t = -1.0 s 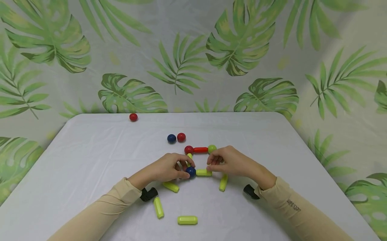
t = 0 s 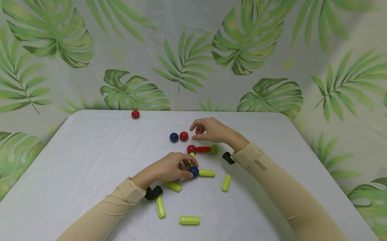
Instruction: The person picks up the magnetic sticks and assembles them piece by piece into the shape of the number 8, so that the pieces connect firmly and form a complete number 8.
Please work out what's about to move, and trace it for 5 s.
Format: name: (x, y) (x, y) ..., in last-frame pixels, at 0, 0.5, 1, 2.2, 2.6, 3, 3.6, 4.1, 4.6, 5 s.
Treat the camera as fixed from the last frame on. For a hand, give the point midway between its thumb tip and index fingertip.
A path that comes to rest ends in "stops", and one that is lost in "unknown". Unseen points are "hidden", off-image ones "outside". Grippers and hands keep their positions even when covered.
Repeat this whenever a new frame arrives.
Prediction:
red magnetic ball: (184, 137) (184, 137) (184, 136) (188, 135) (200, 137) (213, 146) (222, 161) (221, 164) stops
right hand: (195, 135) (188, 132) (185, 134) (190, 135) (202, 138) (215, 147) (224, 161) (224, 163) stops

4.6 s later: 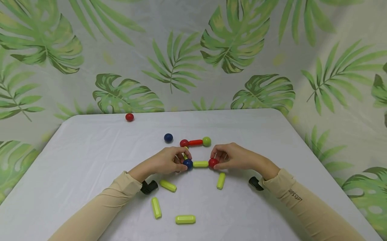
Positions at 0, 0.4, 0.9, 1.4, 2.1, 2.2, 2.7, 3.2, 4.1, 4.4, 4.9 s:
yellow-green magnetic stick: (185, 219) (185, 219) (185, 219) (185, 219) (185, 219) (185, 219) (185, 220) (188, 208) (202, 165) (208, 154) (215, 145)
left hand: (191, 164) (191, 164) (191, 164) (191, 164) (191, 164) (191, 164) (191, 164) (191, 164) (192, 153) stops
right hand: (216, 163) (215, 163) (215, 160) (207, 172) (188, 213) (187, 215) (187, 220) (192, 208) (205, 167) (211, 155) (217, 146)

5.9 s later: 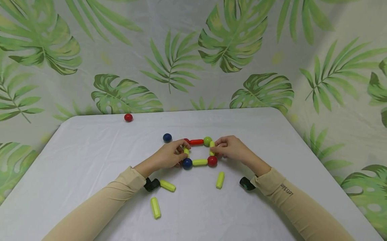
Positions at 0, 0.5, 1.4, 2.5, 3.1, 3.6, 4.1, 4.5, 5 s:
left hand: (192, 153) (192, 153) (193, 152) (191, 158) (191, 157) (185, 160) (177, 176) (174, 182) (173, 186)
right hand: (215, 148) (214, 149) (214, 149) (213, 157) (211, 157) (210, 157) (207, 153) (200, 155) (195, 156)

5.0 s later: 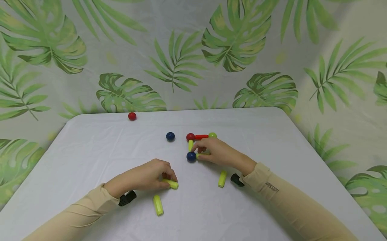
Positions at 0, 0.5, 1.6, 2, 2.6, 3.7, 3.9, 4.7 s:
yellow-green magnetic stick: (171, 183) (171, 184) (184, 171) (187, 169) (190, 166) stops
left hand: (176, 184) (176, 184) (188, 170) (190, 167) (193, 165) (194, 165) (195, 165) (161, 131)

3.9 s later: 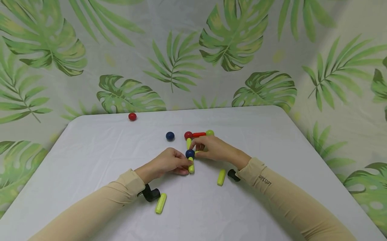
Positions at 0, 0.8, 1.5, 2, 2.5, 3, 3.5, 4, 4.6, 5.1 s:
red magnetic ball: (132, 116) (132, 116) (132, 116) (133, 116) (133, 116) (136, 120) (145, 127) (157, 137) (175, 159) (183, 174)
left hand: (194, 164) (161, 131) (137, 112) (138, 115) (138, 116) (143, 119) (151, 127) (162, 137) (179, 160) (186, 175)

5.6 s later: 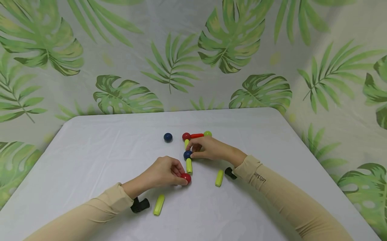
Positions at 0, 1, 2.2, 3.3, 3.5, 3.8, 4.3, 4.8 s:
right hand: (192, 154) (192, 154) (192, 154) (219, 170) (221, 172) (222, 175) (223, 177) (220, 178)

